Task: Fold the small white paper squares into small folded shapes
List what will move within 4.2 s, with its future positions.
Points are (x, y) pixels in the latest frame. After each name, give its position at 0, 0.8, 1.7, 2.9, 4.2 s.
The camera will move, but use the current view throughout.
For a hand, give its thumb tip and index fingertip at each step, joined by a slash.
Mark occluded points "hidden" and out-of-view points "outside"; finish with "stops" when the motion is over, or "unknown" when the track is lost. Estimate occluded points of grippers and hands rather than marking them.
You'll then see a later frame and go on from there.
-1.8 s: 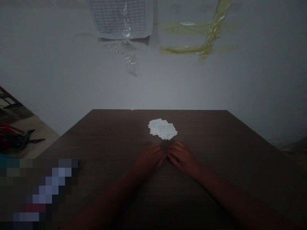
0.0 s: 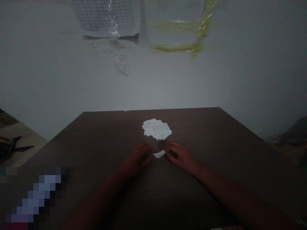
left hand: (149, 157)/(154, 151) (151, 157)/(156, 158) (155, 164)/(159, 165) (154, 168)/(156, 166) (151, 163)/(152, 160)
right hand: (165, 153)/(164, 156) (160, 164)/(158, 164) (163, 161)/(161, 162) (159, 159)/(159, 161) (158, 172)/(153, 164)

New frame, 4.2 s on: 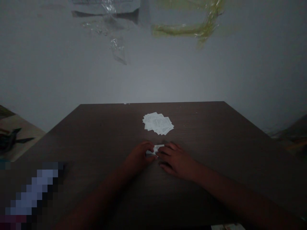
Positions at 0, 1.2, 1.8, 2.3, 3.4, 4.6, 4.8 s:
left hand: (152, 158)/(153, 154) (152, 157)/(152, 155) (152, 158)/(155, 152) (154, 157)/(156, 153) (154, 159)/(157, 154) stops
right hand: (159, 167)/(154, 158) (158, 167)/(153, 156) (159, 167)/(154, 157) (159, 167)/(153, 157) (166, 154)/(161, 151) (161, 160)/(155, 155) (160, 158)/(155, 154)

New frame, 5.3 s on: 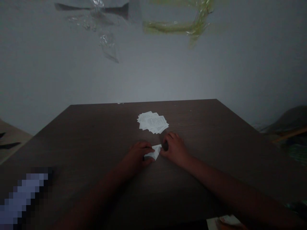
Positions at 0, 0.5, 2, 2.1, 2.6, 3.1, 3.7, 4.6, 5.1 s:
left hand: (149, 159)/(154, 154) (149, 159)/(154, 153) (148, 158)/(152, 152) (148, 158)/(152, 153) (145, 163)/(152, 153) (142, 164)/(152, 154) (142, 157)/(152, 157) (147, 156)/(149, 159) (147, 155)/(150, 157)
right hand: (160, 149)/(161, 145) (159, 153)/(160, 149) (165, 145)/(163, 145) (163, 150)/(158, 150) (161, 159)/(152, 158) (161, 161)/(153, 163) (162, 162)/(151, 164) stops

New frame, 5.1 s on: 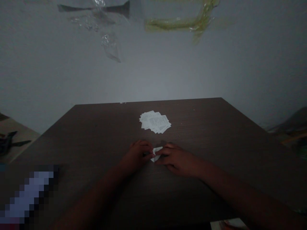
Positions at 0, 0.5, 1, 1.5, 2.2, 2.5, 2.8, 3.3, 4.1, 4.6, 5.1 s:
left hand: (149, 155)/(152, 156) (150, 155)/(152, 156) (149, 154)/(151, 153) (150, 159)/(151, 158) (150, 160)/(152, 157) (151, 161)/(153, 157) (150, 160)/(152, 157) (149, 160)/(151, 158) (150, 159)/(152, 156) (145, 154)/(145, 155) (146, 152)/(147, 153)
right hand: (164, 164)/(152, 166) (165, 164)/(154, 167) (163, 164)/(152, 165) (163, 164)/(153, 165) (164, 161)/(150, 156) (162, 161)/(150, 155) (161, 161)/(150, 154) (164, 158)/(150, 153) (153, 162)/(149, 155) (154, 161)/(150, 156) (160, 155)/(150, 155)

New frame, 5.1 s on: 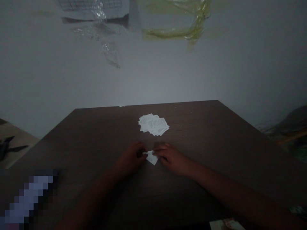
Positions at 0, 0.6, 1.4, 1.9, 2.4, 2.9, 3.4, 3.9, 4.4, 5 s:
small white paper square: (152, 157) (153, 157) (152, 157) (154, 154) (153, 153) (153, 151) (155, 152) (156, 155) (158, 149) (159, 148)
left hand: (145, 155)/(146, 156) (149, 162)/(151, 161) (149, 163)/(152, 162) (148, 158)/(152, 161) (148, 160)/(150, 164) (143, 151)/(147, 152) (141, 152)/(142, 157) (150, 156)/(153, 159) (139, 150)/(139, 154) (149, 158)/(151, 163)
right hand: (158, 158)/(149, 158) (159, 161)/(149, 159) (152, 165)/(150, 159) (154, 160)/(153, 160) (154, 159)/(155, 164) (159, 151)/(157, 156) (161, 153)/(156, 156) (157, 155)/(156, 159) (163, 152)/(158, 154) (154, 158)/(154, 162)

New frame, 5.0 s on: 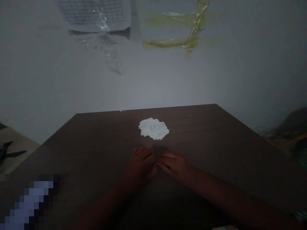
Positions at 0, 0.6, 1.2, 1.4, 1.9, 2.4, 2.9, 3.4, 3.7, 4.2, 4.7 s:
small white paper square: (160, 152) (161, 151) (157, 161) (155, 165) (156, 167) (156, 166) (156, 165) (154, 160) stops
left hand: (150, 162)/(152, 168) (139, 154)/(140, 157) (147, 161)/(154, 163) (145, 165)/(155, 167) (151, 172)/(158, 168) (149, 170)/(159, 168) (153, 163)/(155, 166) (152, 159)/(153, 160) (150, 163)/(154, 159) (148, 163)/(154, 159) (146, 163)/(152, 163)
right hand: (155, 162)/(155, 166) (161, 155)/(160, 159) (162, 158)/(155, 159) (163, 160)/(154, 159) (160, 170)/(156, 168) (157, 166)/(157, 168) (157, 160)/(159, 160) (158, 165)/(152, 164) (159, 166)/(153, 165) (159, 169)/(152, 165) (158, 172)/(151, 163)

